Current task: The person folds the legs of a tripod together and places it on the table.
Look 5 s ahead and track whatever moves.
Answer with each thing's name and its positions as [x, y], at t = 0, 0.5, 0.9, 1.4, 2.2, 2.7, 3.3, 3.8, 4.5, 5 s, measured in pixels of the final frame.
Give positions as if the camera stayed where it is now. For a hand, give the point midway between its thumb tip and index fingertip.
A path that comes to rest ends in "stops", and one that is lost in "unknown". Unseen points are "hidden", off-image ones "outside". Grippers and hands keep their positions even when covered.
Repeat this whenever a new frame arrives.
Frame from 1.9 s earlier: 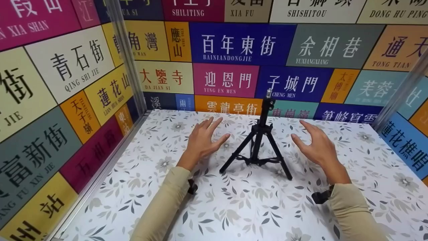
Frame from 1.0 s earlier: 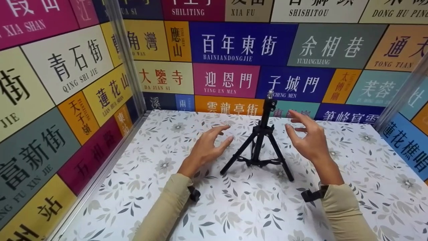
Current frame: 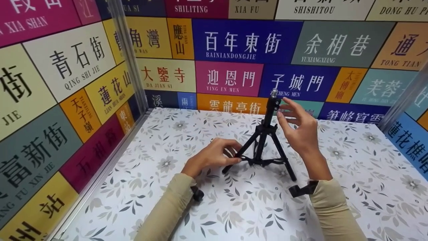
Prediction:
left hand: [245, 154] [244, 154] [245, 155] [246, 155] [247, 154] [249, 152] [250, 151] [251, 150] [254, 147] [256, 146]

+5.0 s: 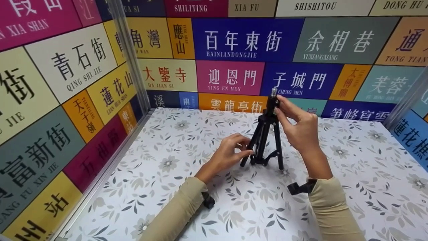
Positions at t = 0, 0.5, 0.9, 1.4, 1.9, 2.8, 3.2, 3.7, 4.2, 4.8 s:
right hand: [281, 101] [281, 101] [281, 101] [281, 100] [282, 101] [282, 101] [282, 101] [282, 111] [280, 141] [279, 143]

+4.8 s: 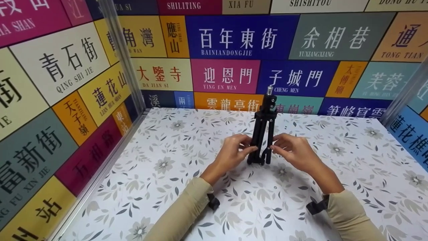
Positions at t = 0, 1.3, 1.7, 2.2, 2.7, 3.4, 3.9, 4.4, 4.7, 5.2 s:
left hand: [260, 143] [259, 142] [259, 140] [258, 139] [258, 138] [255, 133] [262, 145] stops
right hand: [275, 142] [271, 142] [269, 144] [267, 147] [265, 148] [280, 136] [276, 136] [274, 137] stops

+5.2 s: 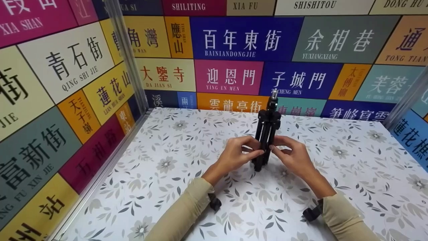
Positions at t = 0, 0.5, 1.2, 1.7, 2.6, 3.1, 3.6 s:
left hand: [265, 146] [265, 146] [265, 146] [265, 146] [265, 146] [263, 134] [261, 113]
right hand: [275, 139] [274, 140] [273, 140] [274, 142] [270, 152] [269, 155] [268, 157]

